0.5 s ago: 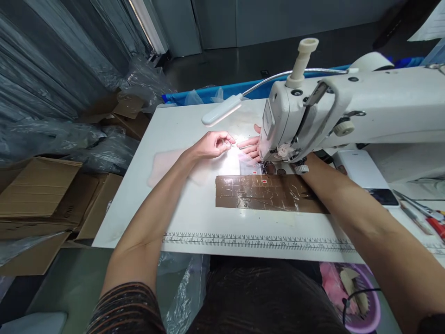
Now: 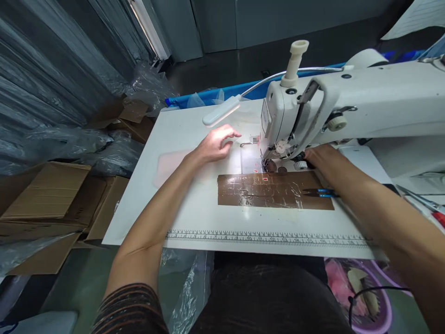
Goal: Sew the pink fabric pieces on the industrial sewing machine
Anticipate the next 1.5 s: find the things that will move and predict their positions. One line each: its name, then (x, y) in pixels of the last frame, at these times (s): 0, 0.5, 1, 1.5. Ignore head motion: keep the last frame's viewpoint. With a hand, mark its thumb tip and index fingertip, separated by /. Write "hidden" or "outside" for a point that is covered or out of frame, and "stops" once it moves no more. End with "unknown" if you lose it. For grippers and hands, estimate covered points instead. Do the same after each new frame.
blue thread snips: (321, 193) (323, 193) (303, 182) (265, 166)

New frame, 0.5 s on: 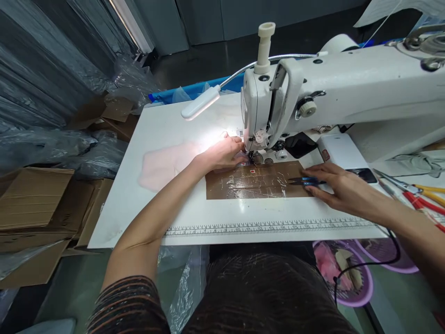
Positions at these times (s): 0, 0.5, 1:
blue thread snips: (305, 181) (285, 172) (249, 159)
right hand: (307, 186)/(298, 175) (285, 178)/(289, 182) (253, 157)/(258, 172)

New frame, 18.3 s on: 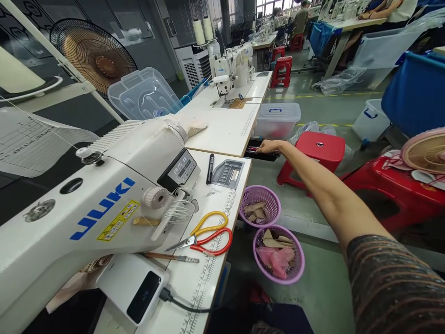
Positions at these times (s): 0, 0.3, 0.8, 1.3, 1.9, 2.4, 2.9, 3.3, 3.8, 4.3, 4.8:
black-handled screwdriver: hidden hidden (254, 149) (187, 244) hidden hidden hidden hidden hidden hidden hidden
right hand: (255, 155)/(262, 157) (247, 155)/(256, 155) (256, 153)/(258, 154) (173, 265)/(192, 231) unknown

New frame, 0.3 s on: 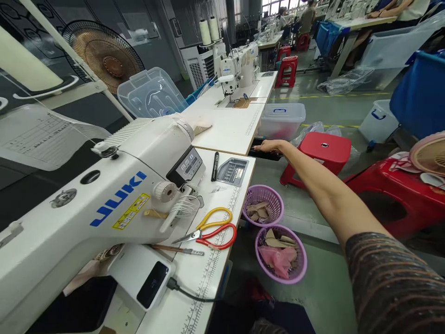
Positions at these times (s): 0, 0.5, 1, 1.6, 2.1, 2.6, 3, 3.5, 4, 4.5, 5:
black-handled screwdriver: hidden (259, 148) (196, 233) hidden hidden hidden hidden hidden hidden hidden hidden
right hand: (251, 154)/(260, 153) (260, 151)/(263, 153) (184, 252)/(200, 222) unknown

